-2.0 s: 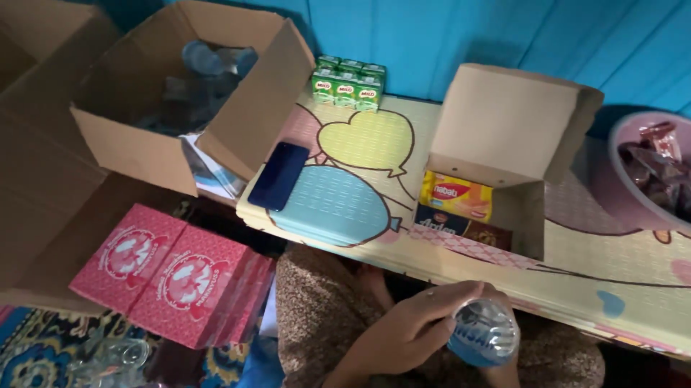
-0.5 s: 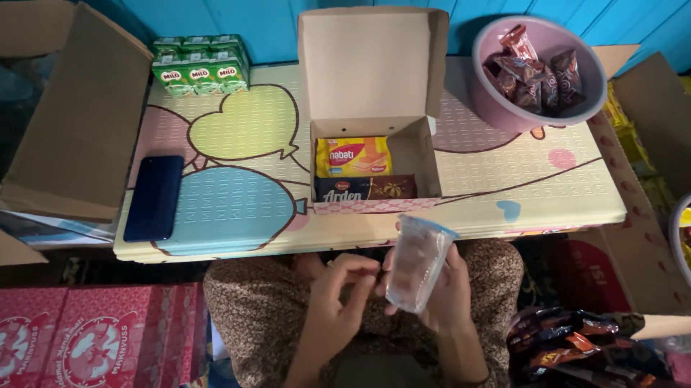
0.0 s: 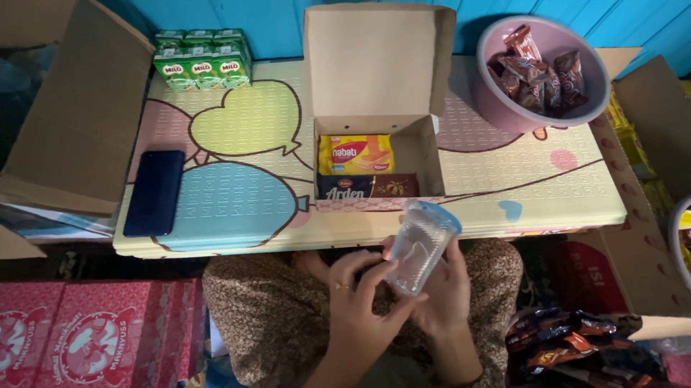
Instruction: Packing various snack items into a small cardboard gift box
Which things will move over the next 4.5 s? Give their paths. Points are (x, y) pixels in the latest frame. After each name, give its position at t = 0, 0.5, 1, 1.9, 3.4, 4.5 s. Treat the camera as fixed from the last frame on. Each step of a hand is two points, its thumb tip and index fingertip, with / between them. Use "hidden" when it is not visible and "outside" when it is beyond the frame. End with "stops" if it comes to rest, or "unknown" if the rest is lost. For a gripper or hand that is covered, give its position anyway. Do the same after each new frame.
clear sealed water cup with blue lid: (422, 248) (429, 249) (451, 256) (450, 259) (447, 258) (414, 276)
left hand: (422, 297)/(392, 261) (415, 296)/(394, 267) (422, 309)/(425, 290) (421, 303)/(404, 269) (425, 297)/(403, 262) (399, 285)/(390, 235)
right hand: (449, 236)/(406, 216) (455, 242)/(416, 219) (494, 262)/(426, 215) (487, 266)/(448, 222) (499, 252)/(455, 216) (397, 306)/(422, 238)

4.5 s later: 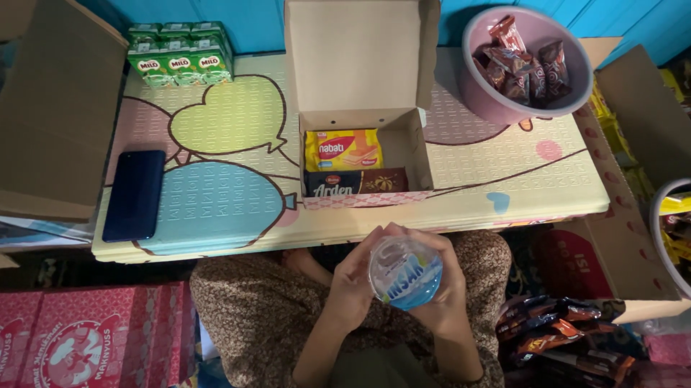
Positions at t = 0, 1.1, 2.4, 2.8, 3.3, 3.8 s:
clear sealed water cup with blue lid: (404, 273) (370, 268) (388, 273) (375, 270) (383, 275) (387, 279)
left hand: (389, 281)/(379, 231) (370, 306)/(349, 238) (395, 311)/(365, 239) (379, 294)/(359, 238) (394, 322)/(361, 243) (396, 333)/(373, 244)
right hand: (388, 304)/(411, 235) (364, 301)/(351, 270) (381, 310)/(405, 226) (383, 300)/(395, 228) (375, 314)/(387, 247) (395, 280)/(400, 264)

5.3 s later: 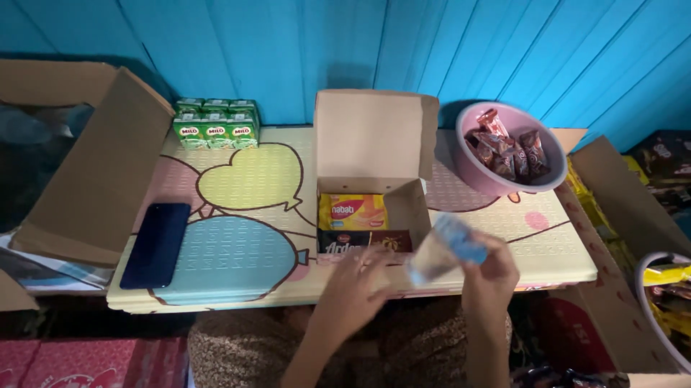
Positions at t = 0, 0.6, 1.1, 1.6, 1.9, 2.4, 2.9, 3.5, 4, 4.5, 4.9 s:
clear sealed water cup with blue lid: (444, 249) (424, 193) (411, 199) (401, 214) stops
left hand: (394, 290)/(394, 254) (374, 267)/(363, 232) (370, 265)/(367, 242) (370, 260)/(369, 242) (370, 262)/(371, 243) (371, 267)/(370, 240) (373, 269)/(370, 243) (376, 267)/(373, 241) (377, 267)/(372, 240) (378, 269)/(372, 237) (382, 272)/(373, 239)
right hand: (460, 256)/(471, 240) (422, 200)/(441, 187) (411, 203)/(419, 186) (403, 205)/(410, 192) (401, 201)/(411, 196) (399, 192)/(413, 195) (398, 191)/(411, 192) (402, 188)/(414, 187) (393, 205)/(414, 189) (398, 202)/(418, 180) (454, 169)/(455, 165)

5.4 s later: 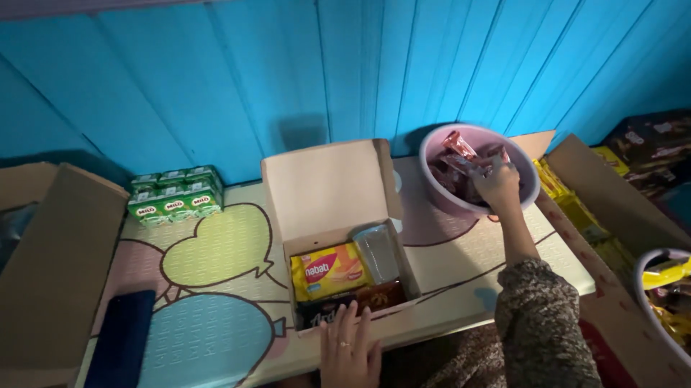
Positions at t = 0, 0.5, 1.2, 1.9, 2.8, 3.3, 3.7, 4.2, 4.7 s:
red-brown Top chocolate bar: (461, 164) (463, 164) (471, 171) (362, 357) outside outside outside stops
left hand: (381, 343)/(367, 311) (384, 348)/(369, 313) (369, 361)/(367, 360) (320, 376)/(343, 357) outside/(371, 377) outside/(377, 376) outside/(381, 383) outside/(380, 380) outside/(385, 383)
right hand: (473, 171)/(481, 166) (478, 176)/(482, 171) (502, 188)/(504, 182) (402, 352)/(401, 349) outside/(389, 352) outside/(391, 376) (410, 384)/(400, 377) (425, 365)/(405, 367) (429, 360)/(407, 363)

